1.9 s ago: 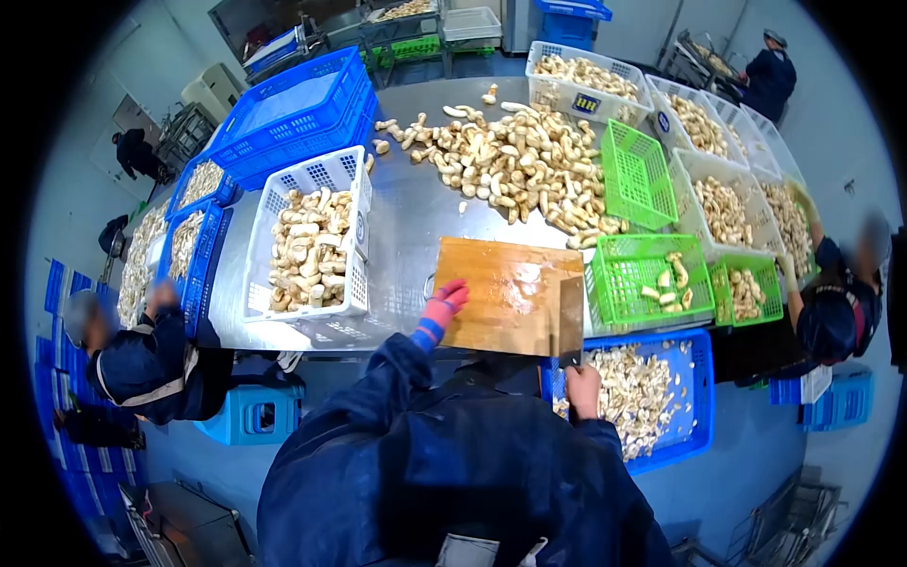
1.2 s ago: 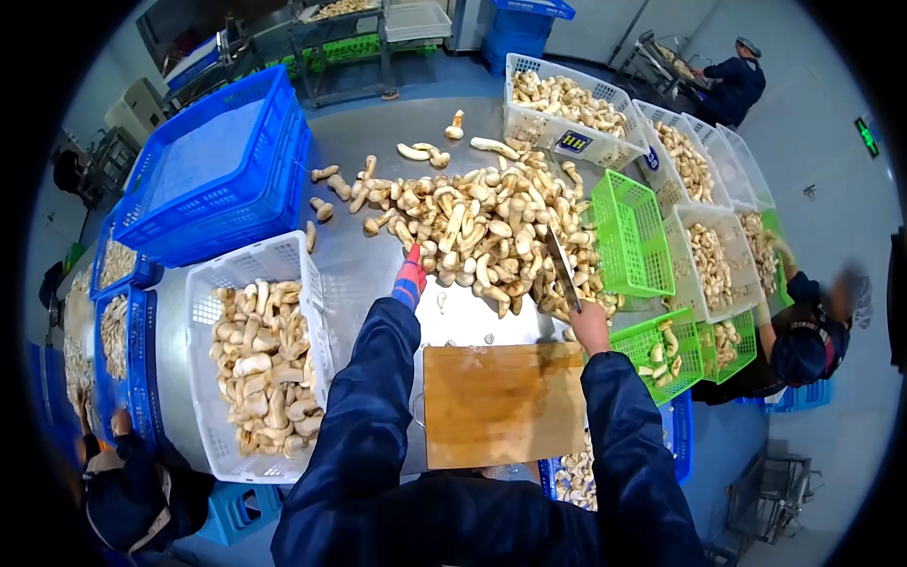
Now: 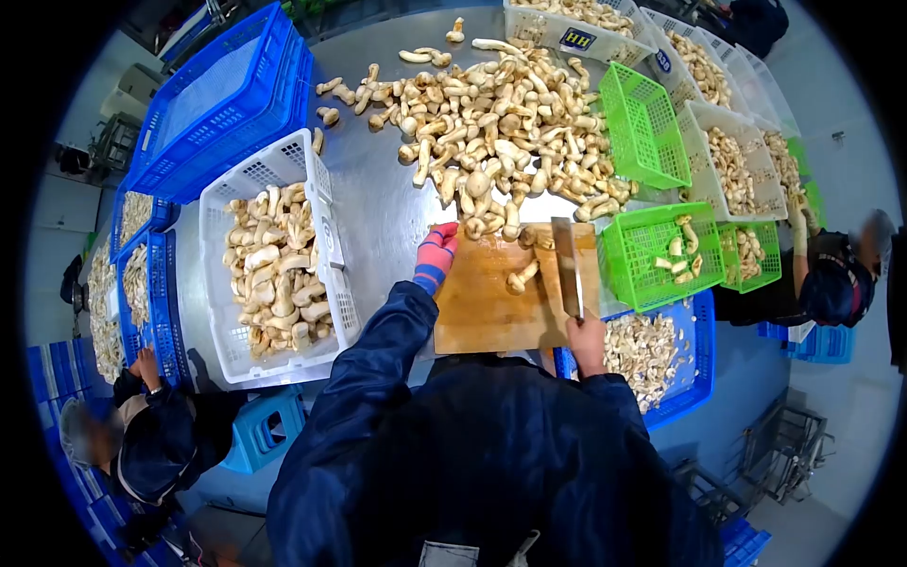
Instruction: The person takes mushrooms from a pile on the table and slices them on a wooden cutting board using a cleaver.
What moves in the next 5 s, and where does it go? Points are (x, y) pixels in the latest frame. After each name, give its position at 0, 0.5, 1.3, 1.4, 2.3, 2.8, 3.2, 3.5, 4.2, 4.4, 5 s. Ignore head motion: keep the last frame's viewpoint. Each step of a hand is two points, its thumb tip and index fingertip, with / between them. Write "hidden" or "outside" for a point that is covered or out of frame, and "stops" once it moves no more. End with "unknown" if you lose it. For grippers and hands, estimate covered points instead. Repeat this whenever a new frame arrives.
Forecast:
steel cleaver: (568, 269) (551, 304) (498, 305) (497, 306) (519, 287) (507, 315) (493, 294) (480, 298) (536, 286) (540, 285) (513, 304)
slender curved mushroom: (523, 276) (556, 280) (595, 247) stops
small pale mushroom: hidden hidden (477, 296) (476, 296) (472, 300) (472, 304) (475, 298) (444, 297) hidden hidden hidden
handful of pale mushrooms: hidden hidden hidden hidden hidden hidden hidden hidden (488, 187) (479, 235) (465, 299)
left hand: (457, 242)/(455, 226) (478, 248)/(472, 225) (491, 310)/(478, 305) (487, 309)/(479, 304) (464, 311)/(458, 300) (478, 309)/(471, 297) (478, 309)/(472, 294) (449, 303)/(451, 296) (494, 197)/(489, 176) (473, 227)/(473, 226) (464, 301)/(451, 296)
right hand: (573, 318)/(573, 311) (590, 334)/(592, 331) (522, 342)/(522, 334) (528, 346)/(529, 337) (540, 330)/(537, 319) (542, 356)/(540, 346) (520, 335)/(517, 329) (509, 338)/(507, 335) (551, 331)/(548, 318) (552, 330)/(550, 320) (541, 346)/(536, 337)

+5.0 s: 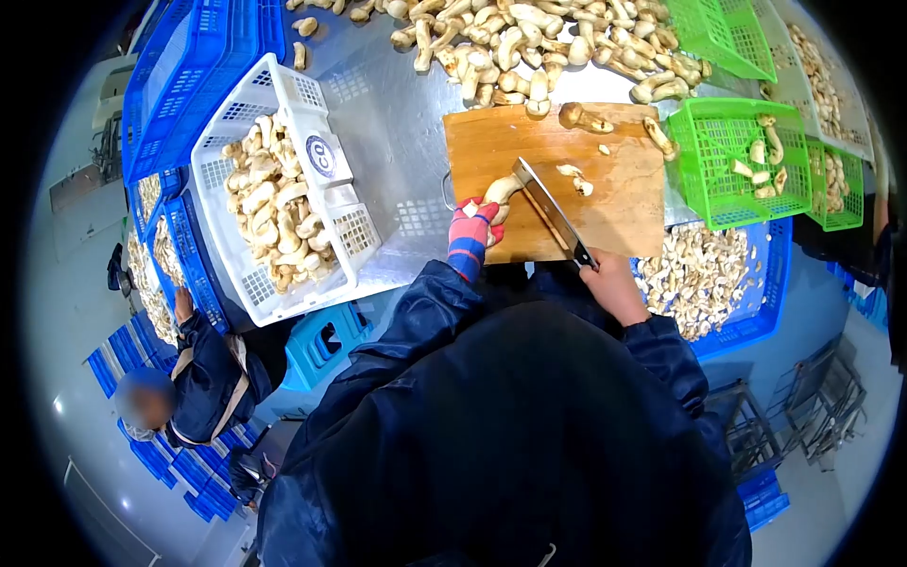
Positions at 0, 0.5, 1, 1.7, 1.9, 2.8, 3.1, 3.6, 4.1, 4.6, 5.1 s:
steel cleaver: (551, 211) (531, 167) (513, 221) (519, 227) (535, 239) (531, 199) (536, 198) (546, 204) (511, 179) (625, 181) (624, 194)
handful of pale mushrooms: (495, 201) (478, 209) (487, 204) (497, 197) (493, 200) (438, 232) (258, 239) hidden hidden hidden hidden
brown-capped mushroom: (584, 119) (584, 119) (584, 119) (584, 119) (584, 119) (584, 119) (584, 119) (584, 119) (584, 119) (584, 119) (544, 157)
left hand: (492, 204)/(478, 198) (478, 216)/(477, 211) (508, 219)/(502, 206) (506, 224)/(504, 214) (504, 224)/(506, 215) (405, 236)/(446, 198) (265, 245)/(271, 222) (503, 218)/(493, 200) (499, 214)/(488, 199) (365, 160)/(327, 127) (568, 124)/(564, 111)
right hand: (586, 268)/(581, 254) (561, 224)/(557, 212) (560, 279)/(563, 256) (568, 282)/(571, 267) (578, 300)/(582, 286) (571, 246)/(572, 228) (581, 248)/(579, 228) (583, 266)/(585, 264) (542, 234)/(545, 235) (629, 245)/(627, 243) (628, 261)/(625, 263)

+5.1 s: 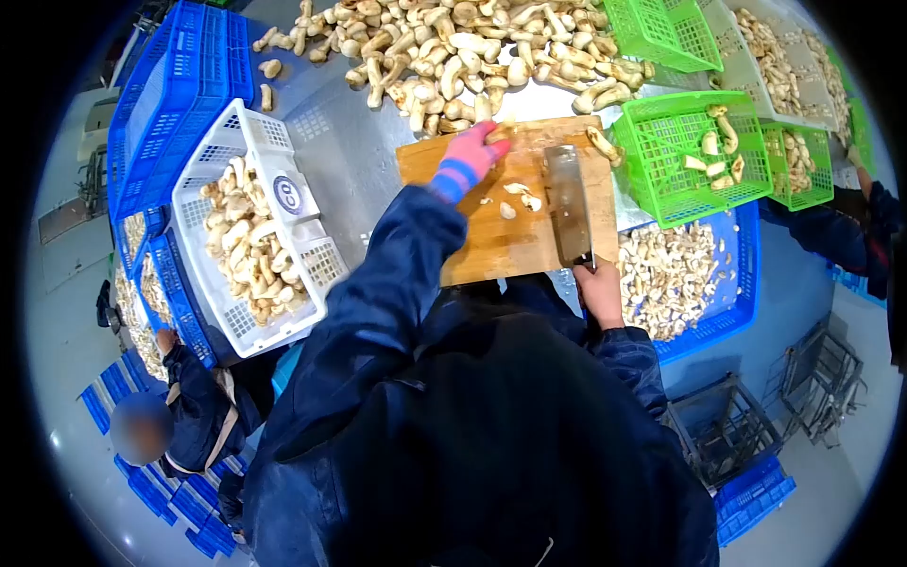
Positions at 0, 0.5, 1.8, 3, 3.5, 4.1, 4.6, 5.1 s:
steel cleaver: (568, 204) (499, 206) (503, 198) (472, 219) (489, 212) (473, 231) (484, 229) (508, 195)
brown-capped mushroom: (489, 179) (457, 221) (460, 225) hidden hidden hidden hidden hidden
white-stemmed mushroom: (482, 109) (482, 109) (482, 109) (467, 220) (465, 212) (467, 210) (462, 214) (468, 204)
left hand: (505, 144)/(502, 132) (461, 227)/(456, 221) (460, 221)/(452, 225) (470, 238)/(459, 225) (476, 226)/(460, 220) (474, 225)/(470, 220) (472, 219)/(463, 212) (473, 216)/(459, 207)
right hand: (577, 268)/(576, 270) (526, 260)/(529, 258) (528, 248)/(529, 249) (509, 264)/(509, 256) (521, 261)/(521, 256) (524, 278)/(527, 265) (525, 278)/(527, 271) (539, 247)/(544, 248)

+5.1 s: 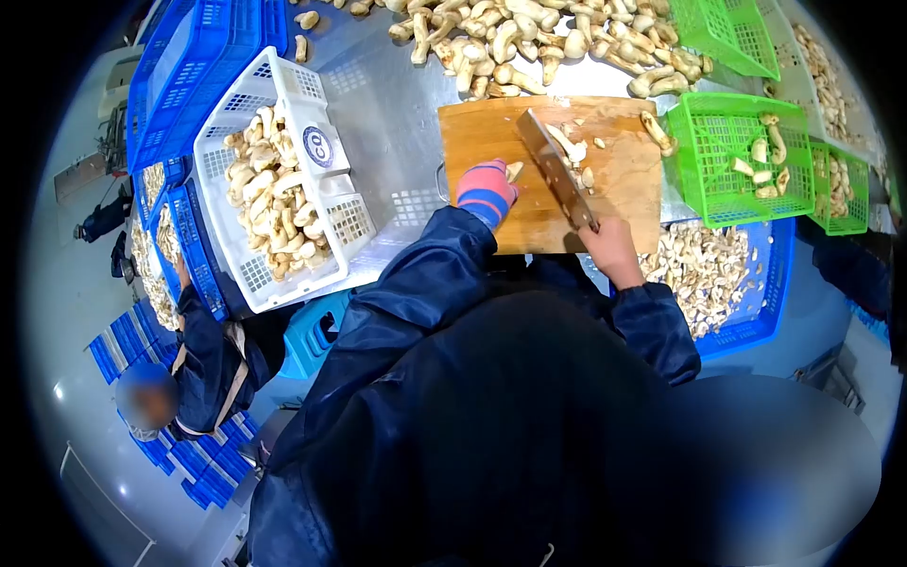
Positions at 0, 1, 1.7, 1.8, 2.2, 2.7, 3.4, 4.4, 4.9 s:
steel cleaver: (557, 169) (563, 177) (543, 176) (534, 180) (527, 184) (538, 203) (583, 159) (508, 188) (521, 221)
slim cream mushroom: hidden hidden (484, 166) (498, 176) (509, 178) (510, 173) hidden hidden hidden
left hand: (516, 186)/(502, 175) (458, 72)/(434, 59) (485, 175)/(470, 172) (507, 196)/(490, 192) (526, 198)/(511, 196) (531, 194)/(510, 193) (515, 139)/(508, 123) (489, 198)/(472, 193) (498, 223)/(502, 203)
right hand: (584, 228)/(588, 229) (590, 228)/(589, 219) (569, 231)/(571, 226) (559, 234)/(561, 229) (560, 237)/(562, 231) (574, 255)/(574, 248) (593, 216)/(595, 215) (544, 238)/(549, 235) (572, 275)/(575, 261)

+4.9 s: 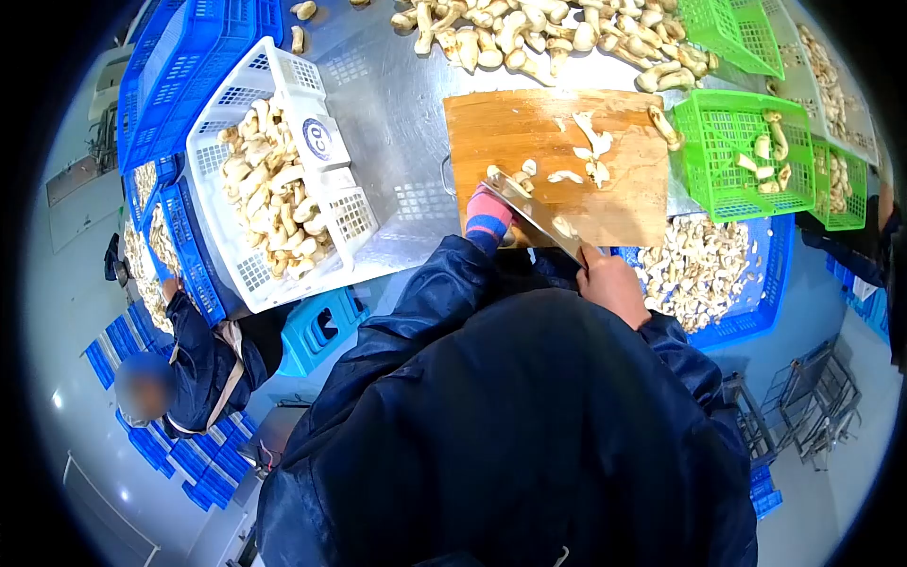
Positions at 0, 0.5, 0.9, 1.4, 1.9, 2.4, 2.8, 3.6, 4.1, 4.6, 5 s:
steel cleaver: (533, 215) (516, 161) (564, 167) (563, 167) (564, 168) (533, 182) (519, 160) (529, 218) (516, 180) (586, 168) (587, 168)
stubby cream mushroom: hidden hidden hidden hidden (453, 77) (499, 185) (504, 181) (513, 190) (513, 192) hidden hidden
round-capped cream mushroom: hidden hidden hidden hidden (482, 59) (482, 59) (482, 59) (482, 59) (482, 59) (484, 58) (479, 121)
left hand: (505, 217)/(509, 196) (513, 198)/(504, 195) (491, 178)/(474, 176) (422, 80)/(405, 62) (456, 83)/(441, 71) (503, 202)/(485, 185) (505, 189)/(497, 188) (515, 198)/(508, 191) (511, 194)/(501, 191) (503, 78)/(482, 55) (480, 101)/(483, 83)
right hand: (585, 270)/(587, 256) (559, 211)/(559, 208) (593, 220)/(591, 209) (594, 223)/(593, 207) (590, 222)/(590, 208) (566, 234)/(565, 224) (553, 213)/(557, 213) (579, 272)/(585, 265) (564, 223)/(564, 220) (600, 225)/(599, 221) (600, 226)/(599, 224)

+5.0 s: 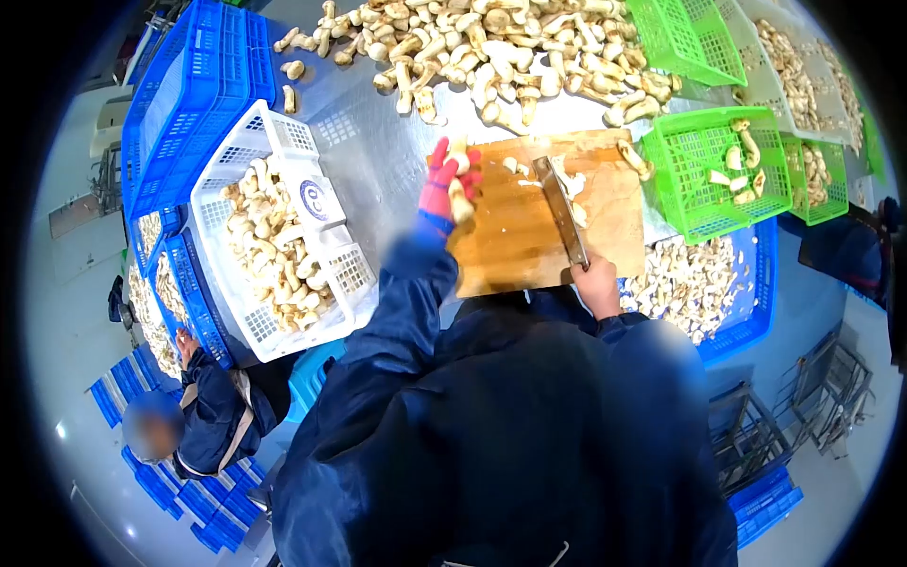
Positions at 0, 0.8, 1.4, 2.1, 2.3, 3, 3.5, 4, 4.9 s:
steel cleaver: (561, 211) (486, 235) (504, 242) (540, 207) (537, 208) (536, 207) (499, 237) (514, 244) (576, 211)
round-capped cream mushroom: (459, 177) (476, 217) (478, 221) (277, 250) hidden hidden hidden hidden hidden
tan stubby mushroom: (425, 103) (425, 103) (425, 103) (425, 103) (425, 103) (463, 177) (480, 216) (484, 218) hidden
left hand: (457, 160)/(459, 141) (499, 241)/(486, 228) (497, 238)/(482, 233) (296, 269)/(275, 252) (331, 188)/(314, 170) (458, 176)/(468, 167) (485, 220)/(474, 214) (489, 221)/(476, 216) (503, 111)/(503, 111)
right hand: (578, 264)/(577, 262) (533, 275)/(536, 269) (543, 289)/(545, 285) (567, 254)/(567, 243) (565, 255)/(566, 241) (562, 256)/(563, 248) (541, 283)/(543, 279) (553, 291)/(552, 284) (588, 275)/(588, 268)

